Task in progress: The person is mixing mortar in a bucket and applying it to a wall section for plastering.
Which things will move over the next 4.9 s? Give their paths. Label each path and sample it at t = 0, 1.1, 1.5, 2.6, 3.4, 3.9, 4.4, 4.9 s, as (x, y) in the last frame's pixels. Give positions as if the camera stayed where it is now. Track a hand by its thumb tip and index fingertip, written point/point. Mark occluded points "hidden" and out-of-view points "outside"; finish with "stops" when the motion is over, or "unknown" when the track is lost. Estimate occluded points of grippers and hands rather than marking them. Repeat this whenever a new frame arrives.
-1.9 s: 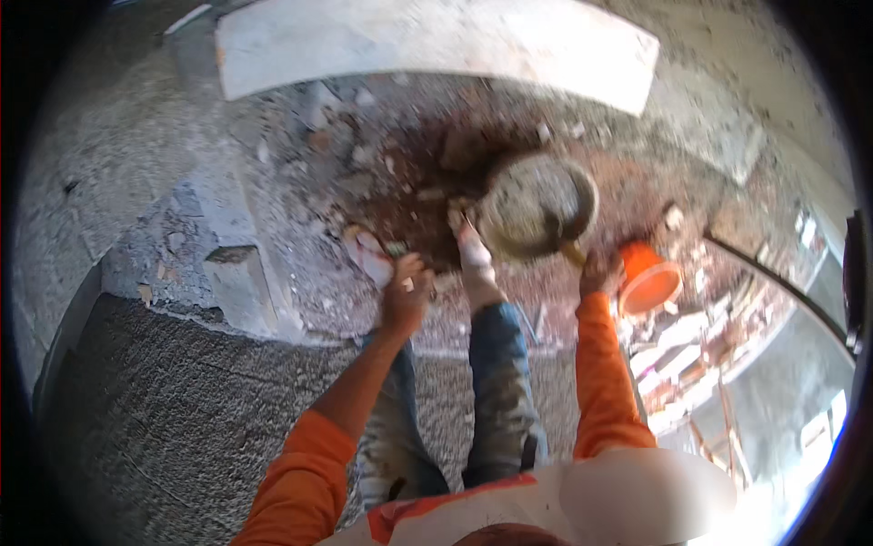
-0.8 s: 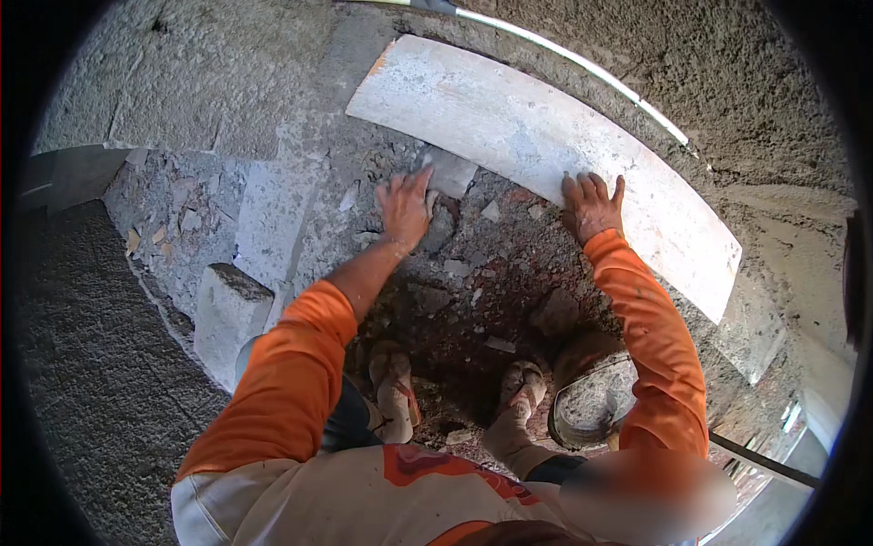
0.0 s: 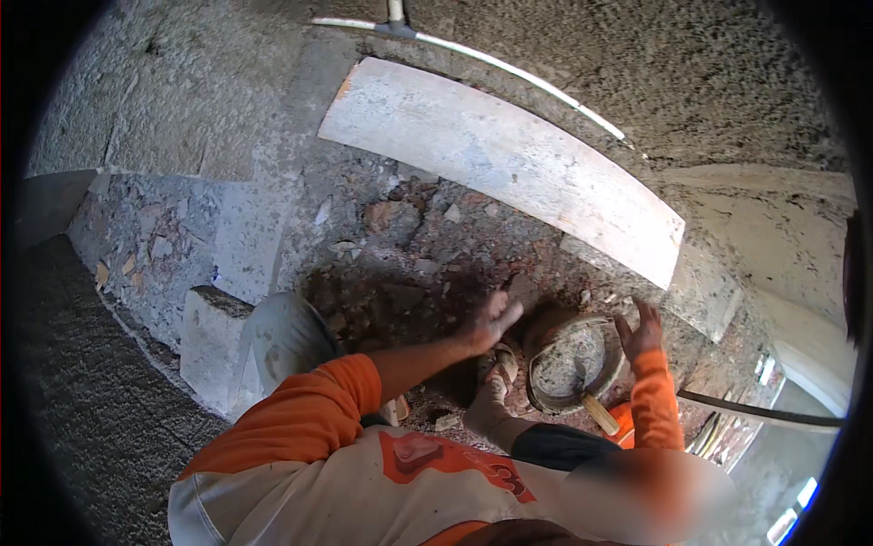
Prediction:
mortar bucket: (572, 360) (580, 361) (578, 358) (335, 229) (341, 226) (341, 231) (349, 219) (347, 221)
wooden-handled trowel: (587, 393) (584, 387) (582, 383) (343, 254) (338, 240) (322, 233) (234, 51) (354, 198)
left hand: (515, 304)/(504, 296) (565, 317)/(550, 313) (557, 348)/(551, 326) (278, 240)/(293, 250) (278, 226)/(288, 251) (285, 261)/(297, 275) (286, 234)/(302, 257) (291, 229)/(300, 241)
right hand: (617, 318)/(634, 298) (582, 421)/(599, 396) (585, 411)/(600, 386) (396, 247)/(409, 229) (429, 269)/(446, 255) (418, 212)/(420, 191) (388, 8)/(402, 11) (444, 193)/(442, 176)

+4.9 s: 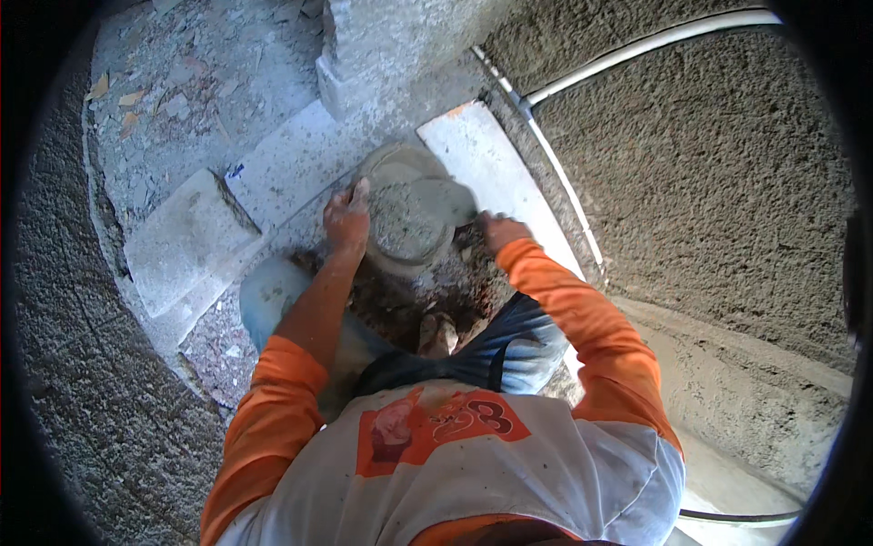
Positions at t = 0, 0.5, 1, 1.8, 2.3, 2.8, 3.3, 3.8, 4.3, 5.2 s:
wooden-handled trowel: (447, 202) (424, 215) (499, 167) (423, 212) (441, 237) (498, 163) (431, 214) (426, 195) (595, 56) (428, 208)
left hand: (362, 185)/(354, 199) (351, 180)/(354, 191) (343, 181)/(356, 195) (362, 179)/(366, 180) (342, 180)/(355, 196) (342, 180)/(352, 192) (355, 174)/(369, 184) (331, 189)/(335, 180) (345, 181)/(351, 185) (335, 177)/(354, 188)
right hand: (484, 235)/(487, 222) (469, 255)/(473, 240) (550, 192)/(551, 193) (464, 252)/(470, 239) (496, 258)/(500, 255) (535, 203)/(534, 197) (467, 249)/(471, 238) (513, 219)/(523, 205) (608, 114)/(605, 124) (482, 234)/(494, 225)

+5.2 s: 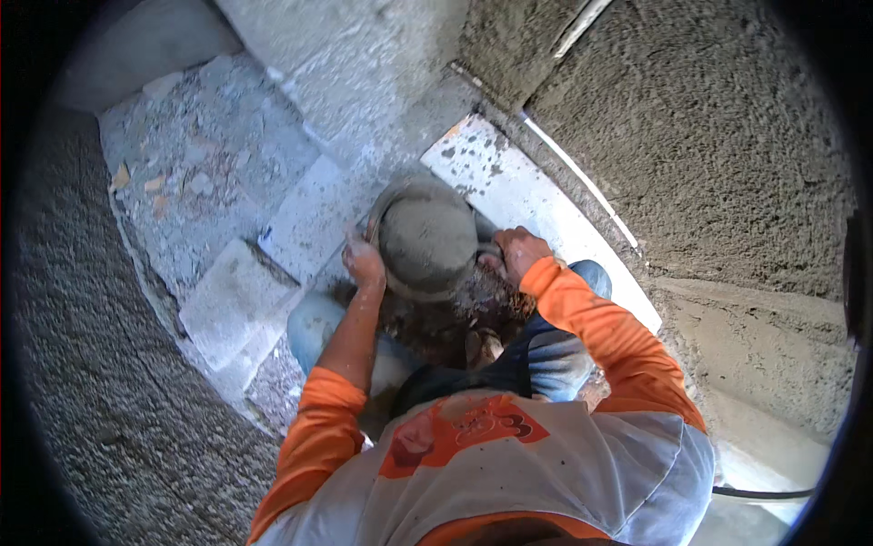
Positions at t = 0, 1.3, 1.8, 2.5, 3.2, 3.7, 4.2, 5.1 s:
wooden-handled trowel: (436, 236) (447, 228) (510, 76) (437, 255) (426, 260) (693, 71) (426, 256) (663, 129)
left hand: (349, 226)/(370, 231) (349, 225)/(359, 225) (363, 225)/(362, 222) (364, 230)/(353, 219) (340, 232)/(362, 237) (355, 231)/(346, 226) (370, 225)/(361, 217) (354, 218)/(366, 230)
right hand: (493, 249)/(505, 237) (488, 251)/(496, 240) (597, 105)/(602, 116) (459, 255)/(464, 252) (499, 268)/(510, 244) (703, 90)/(689, 90) (461, 283)/(468, 277) (638, 163)/(634, 165)

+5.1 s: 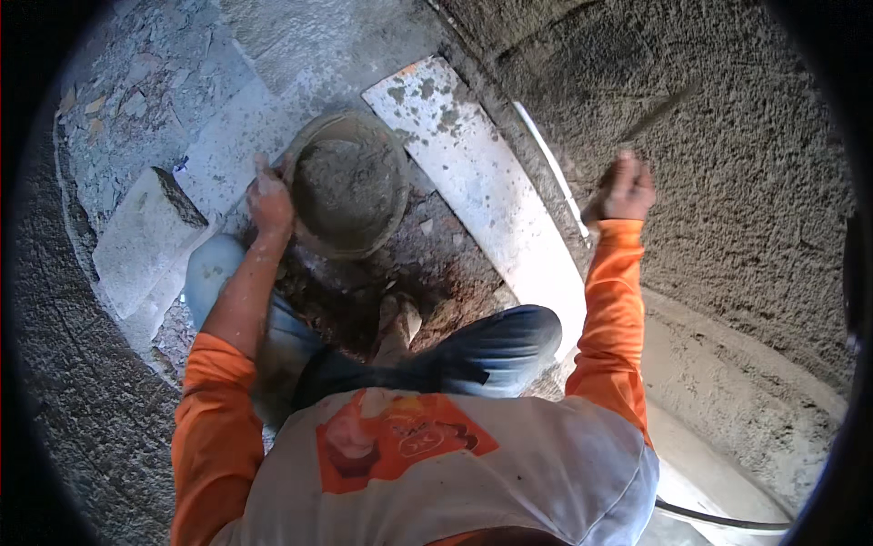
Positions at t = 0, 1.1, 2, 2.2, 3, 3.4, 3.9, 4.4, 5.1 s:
mortar bucket: (345, 184) (343, 194) (441, 270) (445, 275) (427, 276) (440, 279) (444, 281) (433, 277) (443, 291)
wooden-handled trowel: (652, 119) (389, 210) (456, 226) (419, 282) (462, 293) (507, 241) (435, 280) (463, 323) (421, 288)
left hand: (262, 158)/(276, 172) (309, 179)/(309, 173) (400, 272)/(396, 264) (411, 272)/(407, 268) (380, 260)/(374, 268) (404, 254)/(392, 272) (415, 254)/(407, 259) (390, 257)/(385, 260) (422, 272)/(414, 275)
right hand: (612, 146)/(606, 147) (418, 268)/(434, 267) (495, 246)/(494, 231) (454, 282)/(450, 277) (520, 315)/(516, 314) (539, 280)/(532, 281) (466, 309)/(466, 293) (525, 346)/(515, 331) (455, 313)/(451, 301)

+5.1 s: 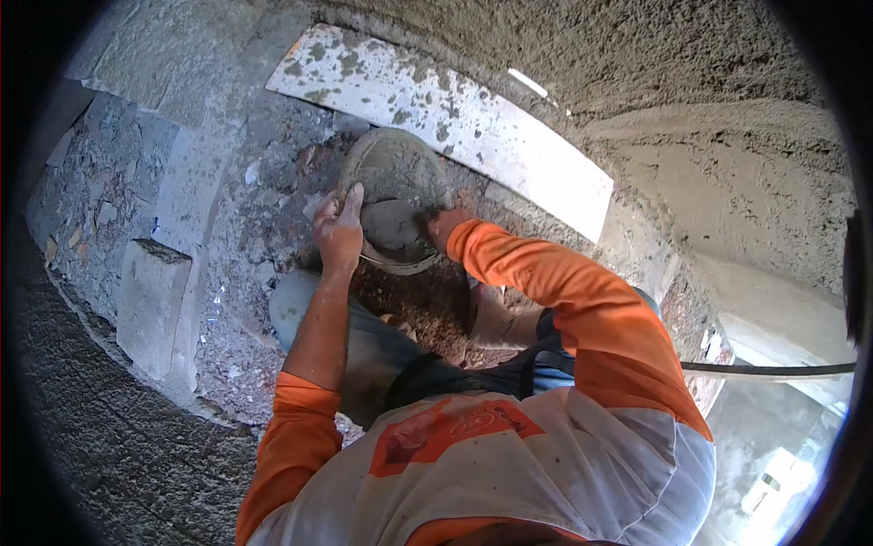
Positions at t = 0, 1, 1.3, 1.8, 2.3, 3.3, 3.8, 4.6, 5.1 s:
mortar bucket: (394, 201) (419, 217) (446, 204) (428, 191) (428, 186) (443, 183) (434, 183) (443, 180) (433, 185)
wooden-handled trowel: (396, 222) (588, 100) (483, 177) (416, 222) (450, 221) (426, 202) (438, 191) (550, 154) (682, 112)
left hand: (359, 190)/(359, 200) (370, 225)/(364, 218) (399, 194)/(395, 190) (393, 174)/(388, 174) (384, 169)/(373, 178) (413, 165)/(400, 168) (394, 165)/(380, 169) (402, 160)/(392, 168) (399, 166)/(389, 170)
right hand: (441, 231)/(433, 223) (594, 126)/(590, 123) (543, 200)/(534, 186) (465, 239)/(455, 226) (514, 231)/(515, 218) (460, 205)/(454, 197) (493, 218)/(496, 202) (578, 171)/(580, 171) (712, 157)/(713, 159)

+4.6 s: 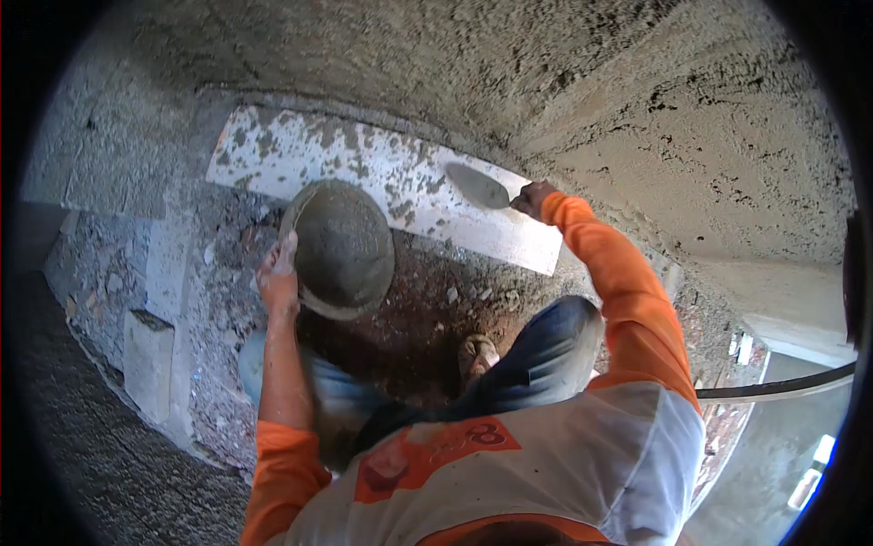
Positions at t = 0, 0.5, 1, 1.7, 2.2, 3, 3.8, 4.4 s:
mortar bucket: (337, 248) (331, 254) (325, 255) (321, 266) (319, 271) (217, 327) hidden hidden
wooden-handled trowel: (480, 187) (597, 86) (342, 269) (357, 240) (342, 269) (287, 279) hidden hidden
left hand: (286, 241)/(289, 246) (289, 245)/(289, 248) (290, 261)/(289, 253) (291, 270)/(289, 256) (292, 274)/(291, 261) (201, 372)/(181, 344) unknown
right hand: (514, 199)/(521, 197) (657, 133)/(665, 136) (419, 272)/(407, 255) (384, 243)/(384, 232) (376, 260)/(378, 252) (331, 294)/(334, 284) unknown

